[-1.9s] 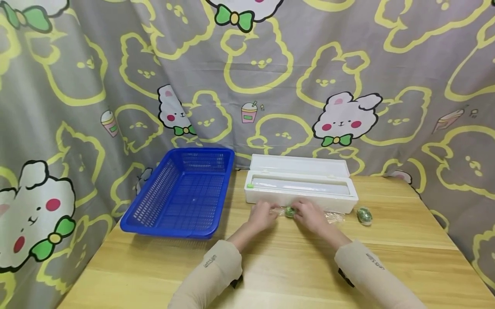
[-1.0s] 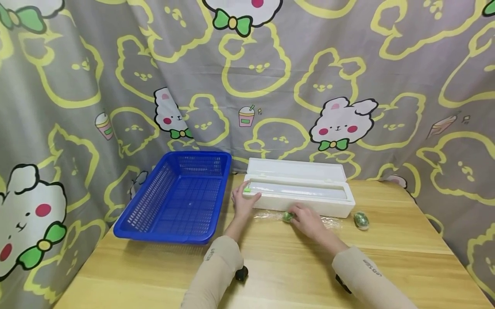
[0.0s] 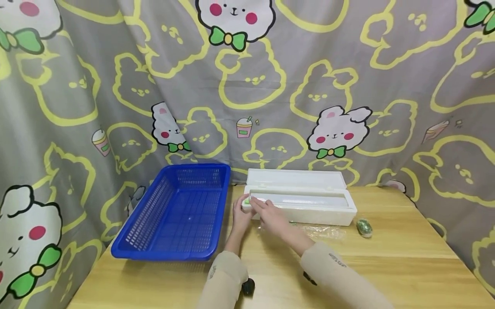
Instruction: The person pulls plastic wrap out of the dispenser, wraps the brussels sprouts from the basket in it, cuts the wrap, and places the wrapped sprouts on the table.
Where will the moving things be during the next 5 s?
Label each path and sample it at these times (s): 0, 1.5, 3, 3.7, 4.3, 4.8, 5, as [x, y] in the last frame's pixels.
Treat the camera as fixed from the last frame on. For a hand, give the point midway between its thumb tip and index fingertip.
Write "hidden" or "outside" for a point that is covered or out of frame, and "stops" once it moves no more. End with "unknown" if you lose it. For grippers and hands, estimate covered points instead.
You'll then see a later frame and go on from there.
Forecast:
light green slide cutter: [247, 203] hidden hidden [351, 205] stops
left hand: [254, 203] [254, 201] [261, 214] [258, 220] [264, 229] stops
right hand: [257, 212] [354, 211] [346, 215] [344, 228] [339, 234] stops

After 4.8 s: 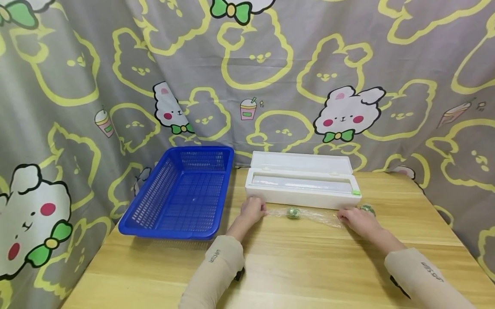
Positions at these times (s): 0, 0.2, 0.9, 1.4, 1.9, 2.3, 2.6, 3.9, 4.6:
green brussels sprout: [293, 213] [293, 213] [293, 213] [295, 212] [294, 214] [292, 214] [292, 218] [294, 239] [295, 239]
clear plastic wrap sheet: [303, 215] [303, 214] [299, 211] [297, 214] [304, 224] [302, 227] [300, 232] [295, 254] [294, 256]
left hand: [266, 215] [266, 216] [284, 210] [293, 212] [292, 213] [292, 215] [292, 219] [294, 242] [294, 241]
right hand: [343, 221] [344, 221] [310, 211] [297, 213] [298, 214] [295, 215] [295, 220] [299, 246] [297, 265]

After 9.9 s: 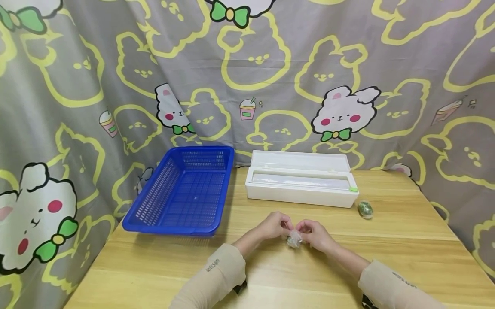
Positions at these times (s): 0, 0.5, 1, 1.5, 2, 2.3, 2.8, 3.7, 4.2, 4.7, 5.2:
clear plastic wrap sheet: [295, 238] [291, 240] [289, 244] [290, 244] [290, 244] [289, 244] [290, 246] [294, 237] stops
left hand: [293, 235] [292, 234] [291, 240] [290, 245] [290, 240] [290, 239] [291, 243] [290, 230] [291, 230] [293, 229] [295, 231]
right hand: [299, 236] [296, 237] [293, 238] [294, 241] [294, 242] [291, 247] [292, 239] [298, 239] [295, 242] [295, 238] [291, 243]

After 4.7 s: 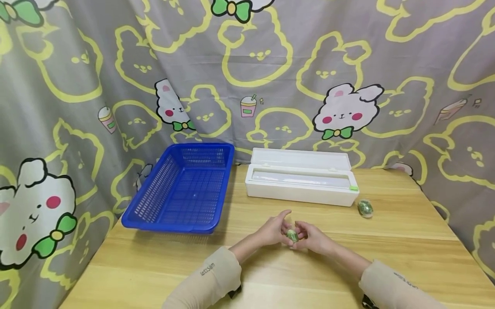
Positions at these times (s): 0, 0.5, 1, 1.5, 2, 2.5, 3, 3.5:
left hand: [293, 228] [295, 230] [295, 235] [297, 232] [292, 232] [273, 233] [264, 234] unknown

